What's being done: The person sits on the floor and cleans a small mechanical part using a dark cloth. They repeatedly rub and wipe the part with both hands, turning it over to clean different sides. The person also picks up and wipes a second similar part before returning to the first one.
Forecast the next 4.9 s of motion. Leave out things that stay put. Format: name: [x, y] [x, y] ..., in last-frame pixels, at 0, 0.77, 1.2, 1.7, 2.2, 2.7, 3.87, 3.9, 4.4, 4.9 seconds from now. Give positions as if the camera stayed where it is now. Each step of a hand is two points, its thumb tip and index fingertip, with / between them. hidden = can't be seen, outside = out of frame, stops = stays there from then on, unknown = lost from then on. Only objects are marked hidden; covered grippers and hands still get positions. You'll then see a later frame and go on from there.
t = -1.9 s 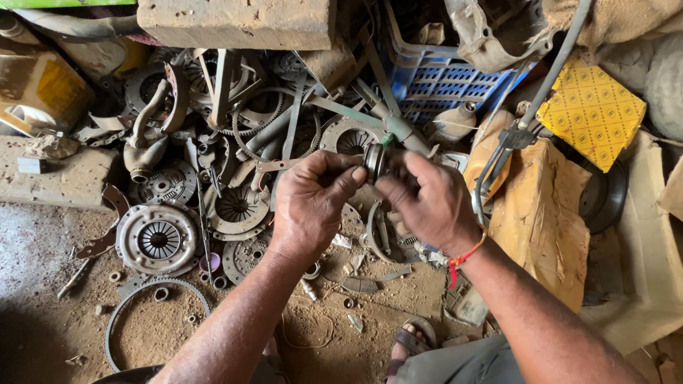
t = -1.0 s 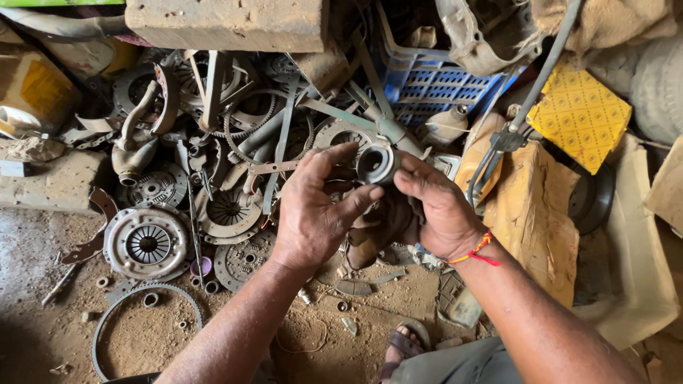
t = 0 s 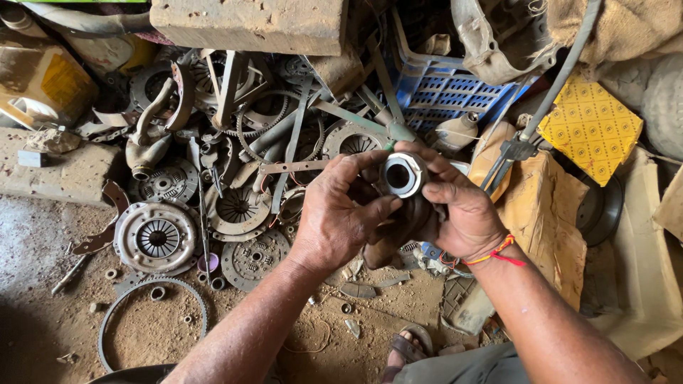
metal clutch release bearing with shiny flange: [401, 175] [378, 181] [371, 183] [372, 188] [373, 190] [371, 189] [359, 182] [357, 183] [361, 181] [374, 183]
dark brown cloth rag: [399, 227] [414, 207] [413, 211] [407, 204] [405, 207] [404, 205] [386, 207] [391, 216] [397, 217] [388, 235]
left hand: [398, 205]/[386, 153] [345, 171]/[375, 165] [337, 172]/[370, 167] [342, 174]/[369, 166] [344, 176]/[366, 166] [346, 174]/[367, 167] [338, 172]/[336, 148] [337, 171]/[335, 148] [339, 172]/[334, 147] [363, 182]/[344, 145]
right hand: [431, 190]/[400, 148] [386, 212]/[394, 156] [394, 211]/[392, 167] [378, 213]/[383, 159] [377, 214]/[384, 168] [370, 214]/[384, 167] [387, 211]/[387, 186] [384, 211]/[389, 194] [395, 205]/[385, 170] [368, 209]/[374, 169]

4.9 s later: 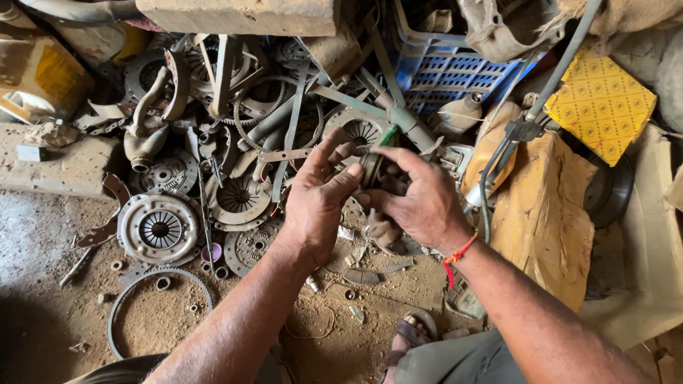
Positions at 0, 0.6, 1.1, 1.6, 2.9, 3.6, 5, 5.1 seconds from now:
metal clutch release bearing with shiny flange: [369, 169] [373, 170] [378, 178] [391, 162] [461, 300] stops
dark metal clutch release bearing: hidden hidden hidden hidden [317, 252] [329, 261] hidden hidden
dark brown cloth rag: [384, 222] [391, 222] [381, 231] [391, 246] [322, 157] [320, 154] [373, 173] [363, 172]
left hand: [357, 167]/[337, 129] [366, 169]/[357, 150] [353, 166]/[378, 180] [397, 217]/[393, 190] [306, 138]/[308, 117] [303, 127]/[307, 110] [357, 163]/[358, 160] [342, 158]/[347, 157]
right hand: [363, 195]/[369, 154] [363, 195]/[374, 156] [376, 174]/[371, 166] [389, 162]/[386, 161] [338, 255]/[324, 239] [328, 267]/[333, 246] [375, 189]/[363, 173] [367, 199]/[354, 181]

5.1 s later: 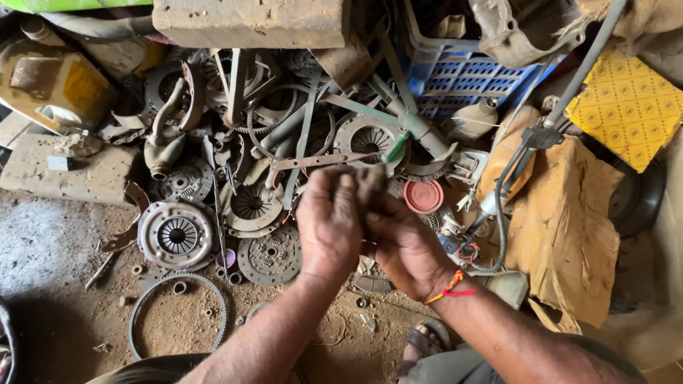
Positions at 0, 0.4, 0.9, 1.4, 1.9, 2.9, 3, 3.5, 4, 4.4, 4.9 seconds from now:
dark metal clutch release bearing: hidden [356, 211] [375, 205] [375, 194] [368, 192] [349, 224] [350, 224] [383, 189] [357, 180] [336, 177] [357, 197]
dark brown cloth rag: [368, 190] [334, 204] [367, 230] [329, 203] [340, 211] [338, 250] [340, 250] [348, 249] [349, 237] [372, 227] [428, 181]
left hand: [347, 177]/[352, 175] [310, 174]/[321, 165] [359, 189]/[362, 170] [303, 171]/[320, 171] [314, 171]/[334, 171] [330, 192]/[335, 189] [321, 190]/[328, 182] [371, 184]/[378, 208] [336, 186]/[350, 196] [317, 184]/[325, 184] [338, 184]/[355, 188]
right hand: [373, 217]/[360, 198] [383, 211]/[360, 192] [387, 203]/[367, 183] [405, 188]/[371, 173] [382, 204]/[375, 167] [352, 254]/[342, 224] [351, 253]/[341, 223] [379, 209]/[409, 141] [369, 221]/[362, 200] [385, 211]/[373, 205] [466, 149]/[459, 148]

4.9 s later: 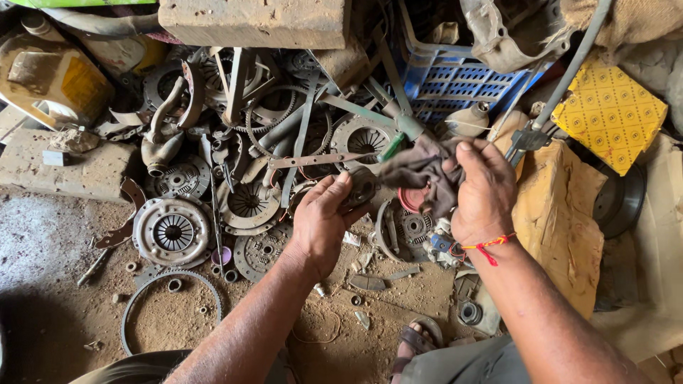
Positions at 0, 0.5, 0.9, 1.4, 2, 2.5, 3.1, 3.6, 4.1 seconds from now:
dark metal clutch release bearing: [357, 187] [357, 203] [358, 210] [353, 181] [368, 207] [364, 207] [364, 204] [342, 187] [353, 197]
dark brown cloth rag: [425, 173] [374, 206] [379, 209] [379, 222] [387, 237] [380, 234] [387, 204] [386, 236] [385, 246]
left hand: [340, 174]/[356, 179] [347, 188]/[365, 188] [346, 193]/[363, 197] [324, 171]/[348, 173] [356, 192]/[371, 189] [343, 195]/[359, 190] [350, 180]/[365, 186] [316, 166]/[338, 179] [337, 174]/[347, 178]
right hand: [461, 142]/[454, 142] [376, 191]/[367, 183] [371, 200]/[367, 201] [393, 189]/[385, 185] [374, 190]/[362, 186] [388, 195]/[373, 189] [386, 183]/[372, 169] [383, 194]/[377, 195] [367, 205]/[369, 188]

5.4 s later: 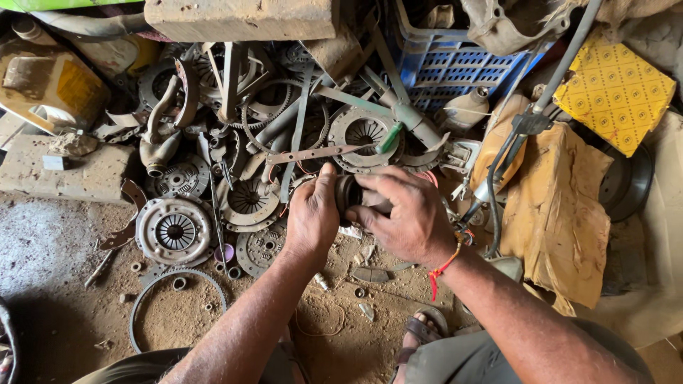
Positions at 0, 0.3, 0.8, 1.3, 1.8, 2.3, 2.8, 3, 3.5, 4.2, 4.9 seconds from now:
dark metal clutch release bearing: [348, 197] [344, 199] [346, 197] [345, 191] [342, 188] [347, 191] [346, 197] [347, 196] [349, 196] [348, 197] [371, 182]
dark brown cloth rag: [377, 205] [389, 244] [373, 207] [383, 232] [389, 233] [384, 230] [381, 239] [382, 208] [383, 226] [378, 230] [385, 240]
left hand: [326, 166]/[344, 198] [322, 168]/[342, 199] [323, 170]/[339, 200] [316, 163]/[355, 176] [312, 159]/[364, 173] [318, 164]/[361, 177] [324, 166]/[356, 180] [324, 166]/[355, 178] [327, 169]/[350, 176] [322, 176]/[352, 185] [335, 167]/[365, 178]
right hand: [357, 211]/[359, 179] [350, 217]/[356, 178] [348, 213]/[355, 180] [370, 178]/[365, 162] [382, 170]/[372, 165] [365, 192]/[359, 163] [346, 220]/[347, 171] [349, 220]/[349, 172] [353, 221]/[348, 174] [393, 181]/[387, 168] [390, 167]/[392, 158]

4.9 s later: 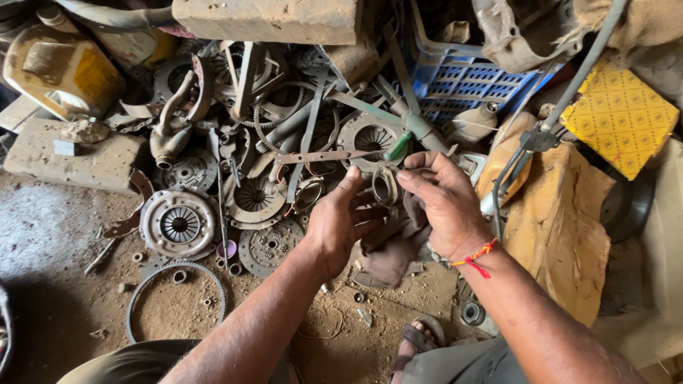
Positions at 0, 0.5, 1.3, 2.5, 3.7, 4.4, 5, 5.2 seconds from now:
dark metal clutch release bearing: [384, 186] [380, 192] [381, 197] [356, 174] [373, 196] [380, 176] [381, 193] [371, 196]
dark brown cloth rag: [395, 243] [410, 224] [386, 223] [378, 215] [383, 222] [379, 227] [370, 244] [361, 233]
left hand: [351, 168]/[377, 181] [378, 193]/[380, 188] [361, 181]/[377, 186] [327, 156]/[355, 170] [364, 166]/[377, 173] [368, 158]/[359, 187] [384, 174]/[377, 194] [375, 169]/[361, 198]
right hand: [404, 172]/[406, 163] [430, 164]/[427, 156] [382, 186]/[388, 180] [397, 180]/[393, 177] [391, 207]/[388, 200] [402, 192]/[406, 175] [393, 216]/[394, 151] [384, 215]/[381, 150]

